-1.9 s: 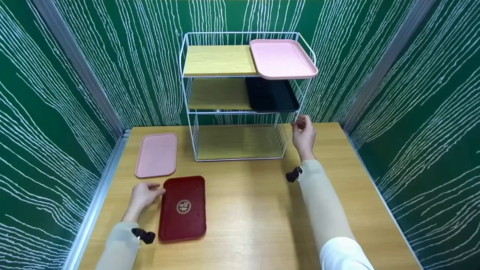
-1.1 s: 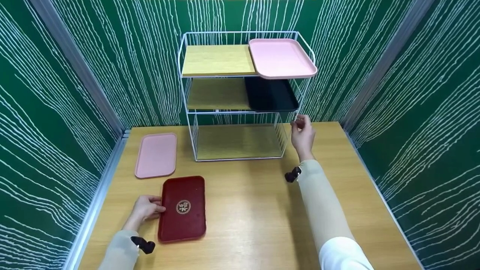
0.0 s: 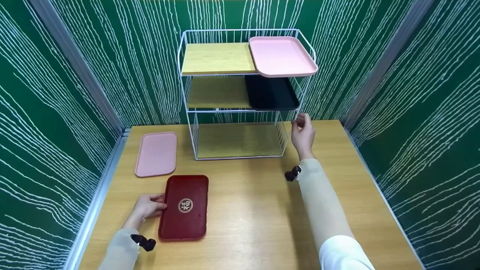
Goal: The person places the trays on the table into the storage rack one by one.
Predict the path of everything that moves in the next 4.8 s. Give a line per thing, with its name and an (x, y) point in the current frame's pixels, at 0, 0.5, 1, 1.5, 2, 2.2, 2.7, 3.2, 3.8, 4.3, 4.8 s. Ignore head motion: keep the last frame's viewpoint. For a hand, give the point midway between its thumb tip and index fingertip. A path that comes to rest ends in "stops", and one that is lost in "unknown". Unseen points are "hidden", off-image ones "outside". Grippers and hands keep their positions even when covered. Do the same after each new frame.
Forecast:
dark red tray with gold emblem: (185, 206) (187, 205) (196, 200) (210, 191) (220, 181) (222, 178) (227, 172) (220, 167) (217, 163) stops
left hand: (176, 198) (178, 197) (187, 193) (199, 185) (209, 176) (212, 174) (217, 168) (212, 164) (209, 159) (207, 159) (210, 167)

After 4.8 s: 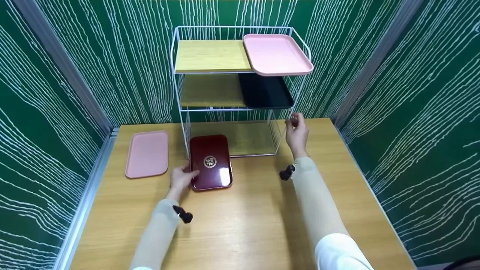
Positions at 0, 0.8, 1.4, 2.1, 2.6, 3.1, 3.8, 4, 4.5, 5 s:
dark red tray with gold emblem: (210, 162) (210, 162) (212, 158) (211, 158) (212, 158) (212, 158) (210, 158) (209, 156) stops
left hand: (204, 166) (206, 183) (207, 177) (207, 176) (207, 178) (204, 175) (199, 172) (199, 170) (207, 171) (209, 170)

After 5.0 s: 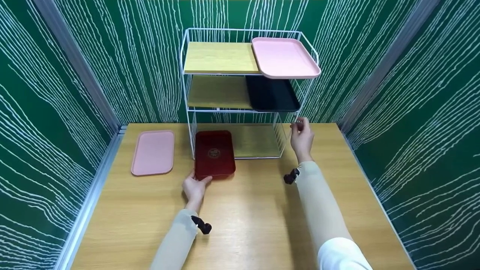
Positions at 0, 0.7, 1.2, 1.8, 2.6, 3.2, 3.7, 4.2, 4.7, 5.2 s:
dark red tray with gold emblem: (215, 153) (214, 147) (214, 143) stops
left hand: (213, 171) (215, 164) (216, 160) (211, 161) (184, 167) (162, 163) (146, 163) (143, 166) (145, 167) (143, 174)

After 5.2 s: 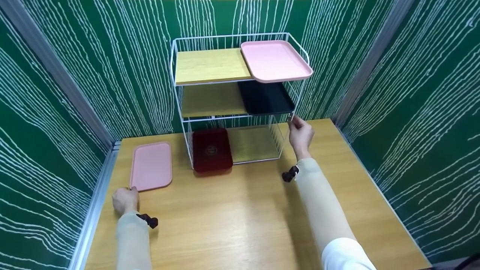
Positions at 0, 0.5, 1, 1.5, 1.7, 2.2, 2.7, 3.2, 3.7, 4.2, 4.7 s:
small pink tray: (151, 166) (152, 167) (151, 169) (151, 169) (151, 169) (154, 170) (153, 170) (153, 166) (156, 175) (165, 180) (164, 184)
left hand: (143, 190) (142, 189) (139, 188) (139, 188) (140, 189) (145, 190) (143, 189) (144, 191) (147, 199) (151, 205) (149, 207)

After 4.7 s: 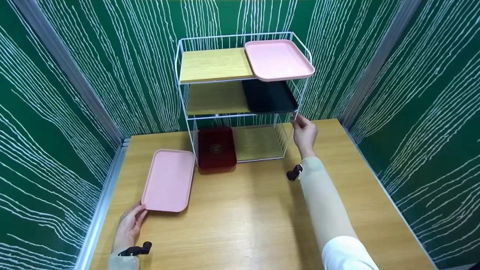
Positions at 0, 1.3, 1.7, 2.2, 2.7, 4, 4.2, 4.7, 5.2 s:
small pink tray: (169, 180) (187, 180) (198, 177) (220, 174) (236, 166) (262, 160) (260, 157) stops
left hand: (154, 202) (170, 198) (181, 194) (201, 188) (218, 181) (255, 178) (255, 175) (259, 174) (263, 176)

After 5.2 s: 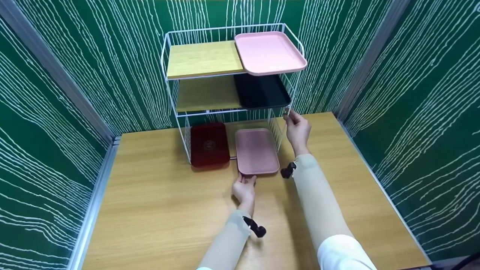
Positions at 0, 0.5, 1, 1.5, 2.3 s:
small pink tray: (257, 151) (257, 150) (256, 147) (256, 144) (256, 140)

